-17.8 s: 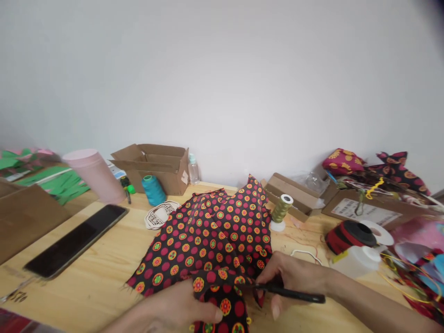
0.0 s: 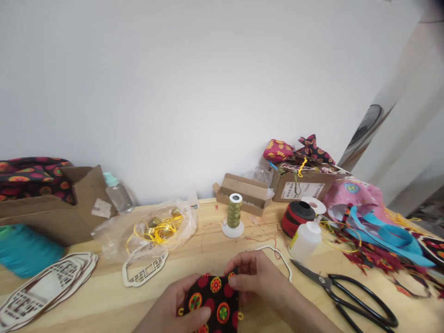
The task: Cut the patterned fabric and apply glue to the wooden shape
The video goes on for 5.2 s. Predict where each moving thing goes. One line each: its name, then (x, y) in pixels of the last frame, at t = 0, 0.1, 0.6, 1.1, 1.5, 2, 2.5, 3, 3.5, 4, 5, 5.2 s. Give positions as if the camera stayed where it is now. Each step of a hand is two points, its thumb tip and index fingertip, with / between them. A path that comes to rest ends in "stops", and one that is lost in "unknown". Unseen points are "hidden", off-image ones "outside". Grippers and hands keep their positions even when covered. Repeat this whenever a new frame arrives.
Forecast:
small patterned fabric piece: (213, 302) (213, 304) (214, 312) (212, 317) (209, 319) (217, 323) outside (216, 332) (208, 329) (201, 326) outside outside
left hand: (215, 307)/(220, 284) (214, 307)/(219, 283) (211, 325)/(217, 286) (190, 317)/(195, 279) (189, 302)/(188, 277) outside/(216, 287) outside/(206, 288) outside/(209, 288) outside/(189, 265) outside/(185, 257) (193, 283)/(206, 273) (195, 279)/(206, 275)
right hand: (225, 284)/(225, 279) (225, 269)/(226, 277) (227, 300)/(222, 287) (231, 299)/(221, 291) (229, 287)/(223, 284) (240, 300)/(225, 287) outside/(253, 331) outside outside (212, 297)/outside (234, 300)/(232, 305) (240, 283)/(240, 290)

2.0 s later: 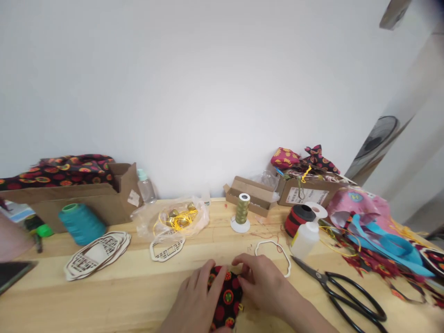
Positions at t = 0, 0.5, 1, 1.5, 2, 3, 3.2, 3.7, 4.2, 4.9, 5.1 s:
small patterned fabric piece: (225, 296) (222, 304) (224, 303) (218, 298) (212, 294) (219, 306) stops
solid scalloped wooden shape: hidden hidden hidden hidden hidden (204, 283) (203, 281) (195, 275) (192, 267) (198, 274) (200, 275)
left hand: (221, 327)/(224, 269) outside/(217, 267) (214, 324)/(219, 270) (205, 306)/(203, 248) (202, 300)/(200, 241) (208, 259)/(216, 257) (210, 257)/(217, 258) (199, 253)/(210, 250) (194, 252)/(203, 246) (199, 253)/(216, 251) (202, 253)/(217, 254)
right hand: (245, 280)/(232, 269) (264, 329)/(254, 307) (249, 332)/(240, 313) outside/(241, 312) (222, 273)/(228, 307) (239, 281)/(238, 284) (245, 268)/(244, 273) (326, 278)/(329, 287) (389, 253)/(405, 277) (250, 301)/(246, 302) (258, 291)/(260, 303)

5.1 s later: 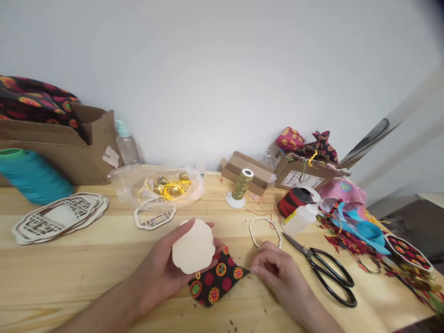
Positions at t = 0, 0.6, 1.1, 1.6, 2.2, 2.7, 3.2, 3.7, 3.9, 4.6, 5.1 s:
solid scalloped wooden shape: (194, 246) (192, 245) (192, 248) (195, 250) (195, 252) (183, 239) (182, 228) (186, 217) (182, 219) (185, 224) (192, 231)
white plastic glue bottle: (300, 220) (300, 220) (300, 220) (300, 220) (300, 220) (300, 220) (300, 220) (300, 220) (298, 219) (239, 192) (244, 203)
left hand: (198, 225)/(212, 226) (195, 223)/(214, 224) (194, 222)/(215, 225) (199, 225)/(216, 230) (200, 225)/(217, 231) (182, 214)/(209, 216) (166, 203)/(196, 204) (182, 197)/(195, 193) (175, 201)/(191, 195) (174, 202)/(198, 199) (183, 203)/(205, 203)
right hand: (252, 262)/(254, 273) (354, 244)/(356, 246) (223, 288)/(223, 287) (249, 287)/(250, 301) (220, 295)/(220, 312) (359, 244)/(365, 252) (268, 222)/(270, 210) (286, 196)/(281, 206) (297, 217)/(308, 211) (255, 195)/(251, 180) (260, 196)/(246, 196)

